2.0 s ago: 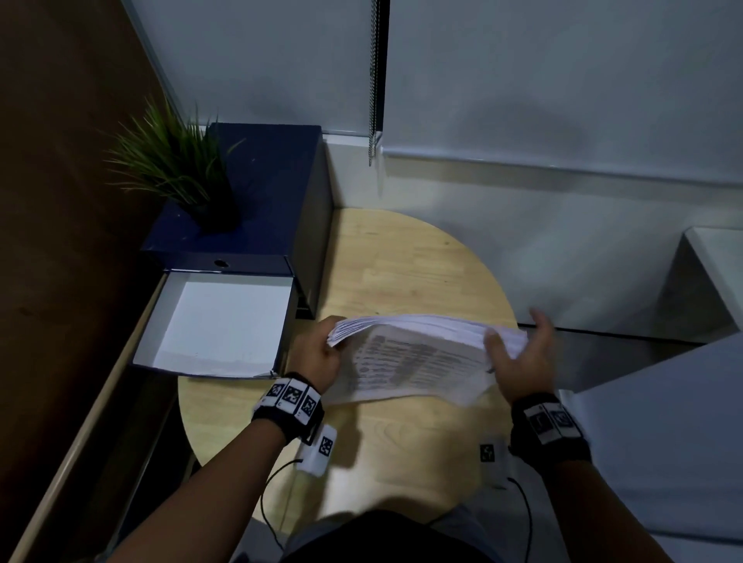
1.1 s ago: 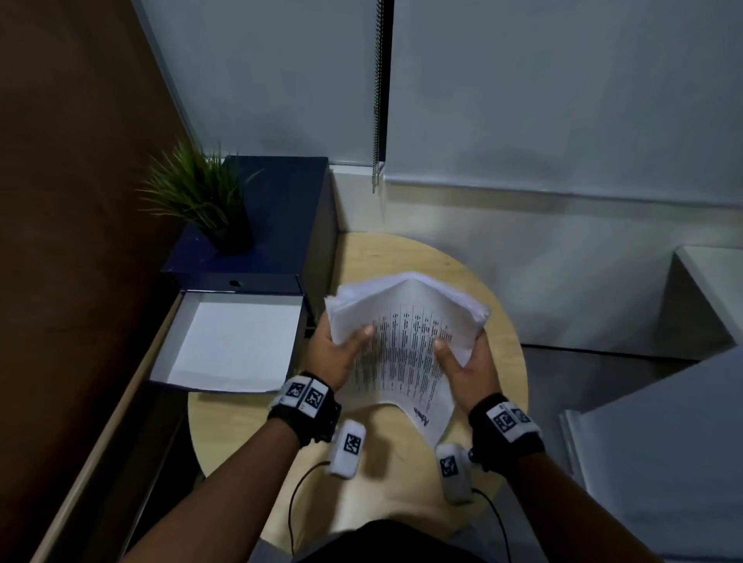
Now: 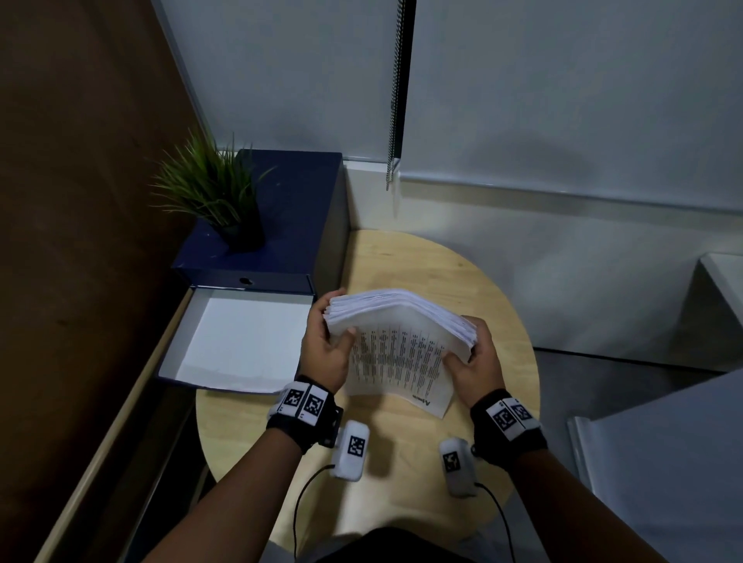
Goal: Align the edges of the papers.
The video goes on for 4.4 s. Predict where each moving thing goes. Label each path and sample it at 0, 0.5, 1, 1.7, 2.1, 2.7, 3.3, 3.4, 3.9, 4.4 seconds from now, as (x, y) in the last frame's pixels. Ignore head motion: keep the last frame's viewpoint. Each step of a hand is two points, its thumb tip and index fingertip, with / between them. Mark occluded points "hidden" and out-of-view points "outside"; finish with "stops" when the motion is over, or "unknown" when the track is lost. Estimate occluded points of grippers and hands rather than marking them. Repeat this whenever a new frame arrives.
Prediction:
stack of printed white papers: (398, 345) (398, 345) (403, 342) (397, 348) (398, 344) (403, 344) (400, 351) (406, 356) (430, 357) (421, 376)
left hand: (355, 331)/(343, 295) (352, 326)/(336, 290) (368, 330)/(347, 312) (345, 297)/(347, 299) (371, 332)/(340, 297) (360, 342)/(347, 307) (381, 317)/(392, 286) (380, 326)/(400, 312) (346, 336)/(348, 327) (348, 385)/(350, 362)
right hand: (445, 353)/(452, 324) (441, 340)/(448, 324) (443, 339)/(458, 319) (459, 309)/(450, 316) (435, 328)/(455, 310) (448, 360)/(461, 321) (439, 330)/(419, 305) (437, 333)/(413, 313) (502, 342)/(526, 321) (485, 386)/(499, 365)

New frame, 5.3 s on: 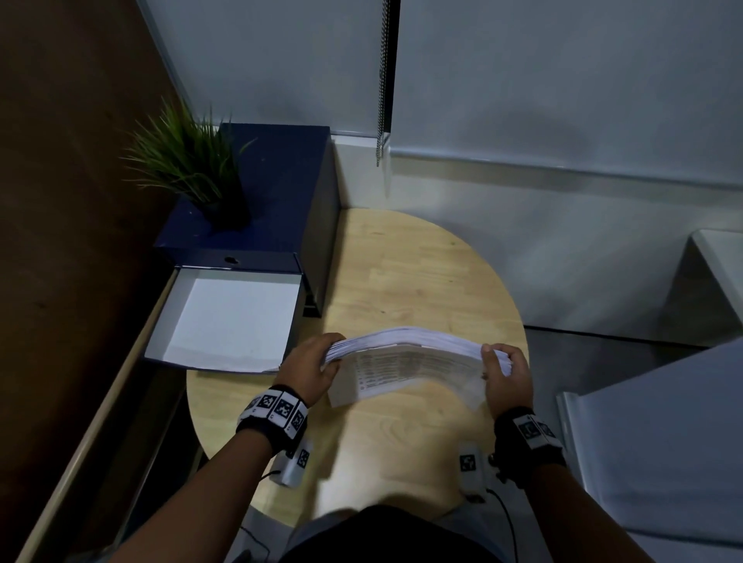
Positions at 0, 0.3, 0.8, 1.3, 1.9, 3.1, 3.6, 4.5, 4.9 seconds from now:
stack of printed white papers: (414, 359) (416, 357) (415, 356) (417, 356) (412, 348) (401, 336) (399, 337) (396, 330) (397, 327)
left hand: (337, 362)/(343, 339) (336, 361)/(343, 338) (337, 353)/(340, 341) (339, 350)/(341, 341) (378, 309)/(388, 293) (360, 335)/(338, 294) (355, 323)/(347, 297) (350, 329)/(337, 295) (342, 340)/(349, 329)
right hand: (487, 347)/(489, 351) (491, 346)/(489, 347) (352, 381)/(342, 324) (412, 371)/(429, 315) (420, 318)/(416, 305) (448, 339)/(462, 313) (443, 338)/(463, 311) (436, 331)/(462, 301) (443, 350)/(456, 314)

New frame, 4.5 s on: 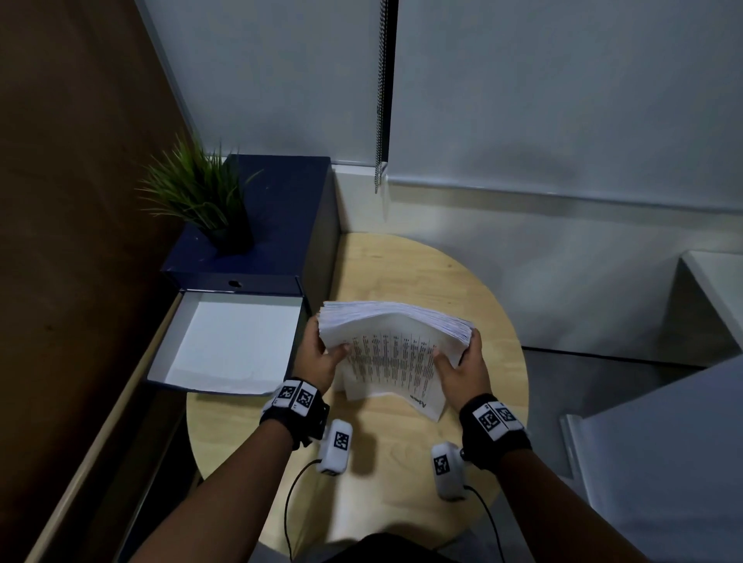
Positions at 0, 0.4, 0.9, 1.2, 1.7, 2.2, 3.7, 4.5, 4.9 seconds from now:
stack of printed white papers: (395, 351) (396, 348) (395, 329) (399, 328) (396, 333) (396, 334) (396, 338) (402, 334) (395, 334)
left hand: (350, 350)/(337, 317) (342, 361)/(349, 351) (369, 349)/(352, 329) (361, 350)/(350, 328) (353, 341)/(344, 299) (362, 324)/(351, 301) (368, 326)/(352, 302) (366, 335)/(357, 313) (364, 331)/(355, 314)
right hand: (434, 351)/(458, 322) (441, 370)/(453, 335) (426, 358)/(440, 339) (424, 350)/(444, 334) (440, 348)/(457, 312) (455, 324)/(475, 284) (439, 323)/(450, 306) (361, 348)/(352, 289) (382, 335)/(393, 279)

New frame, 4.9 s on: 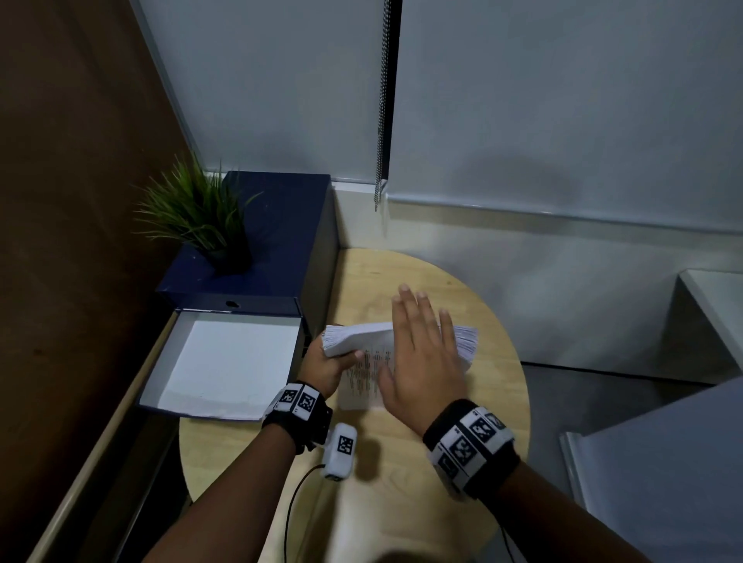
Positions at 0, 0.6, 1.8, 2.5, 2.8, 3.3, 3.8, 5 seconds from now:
stack of printed white papers: (396, 360) (396, 368) (397, 365) (398, 357) (399, 358) (400, 368) (427, 380) (413, 392)
left hand: (363, 355)/(354, 336) (361, 349)/(360, 327) (346, 314)/(350, 318) (360, 352)/(345, 329) (362, 348)/(343, 325) (377, 336)/(376, 288) (349, 361)/(356, 353) (346, 400)/(336, 384)
right hand: (383, 363)/(395, 305) (439, 357)/(449, 331) (456, 322)/(453, 325) (435, 356)/(460, 336) (441, 355)/(459, 330) (441, 348)/(433, 326) (499, 349)/(541, 316) (477, 402)/(490, 389)

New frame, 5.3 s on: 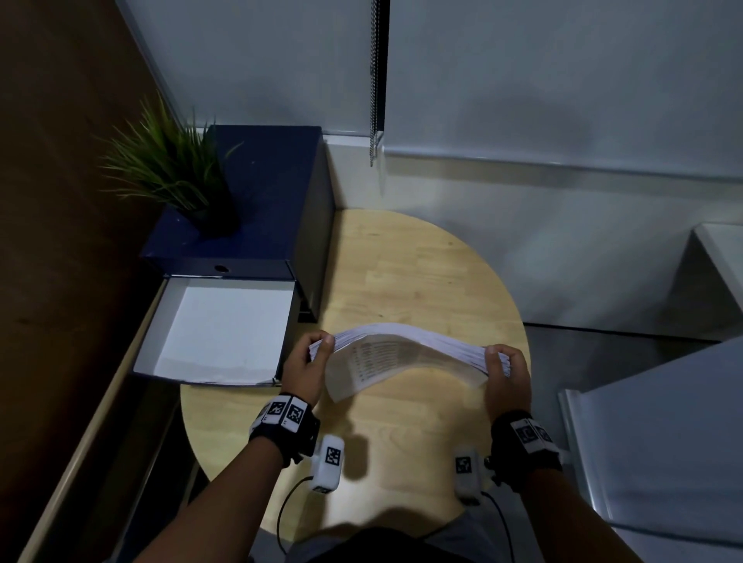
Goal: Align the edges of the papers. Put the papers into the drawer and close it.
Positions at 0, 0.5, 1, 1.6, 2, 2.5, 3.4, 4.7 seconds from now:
stack of printed white papers: (409, 351) (411, 350) (410, 349) (428, 345) (418, 321) (398, 338) (395, 335) (386, 346)
left hand: (331, 338)/(331, 344) (344, 362)/(331, 342) (339, 352)/(336, 343) (349, 324)/(365, 312) (375, 275)/(343, 228) (370, 316)/(350, 299) (340, 282)/(343, 285) (305, 329)/(318, 340)
right hand: (489, 348)/(488, 351) (492, 350)/(491, 346) (501, 352)/(490, 345) (455, 340)/(472, 305) (462, 298)/(464, 282) (440, 335)/(457, 312) (438, 310)/(450, 300) (440, 391)/(437, 354)

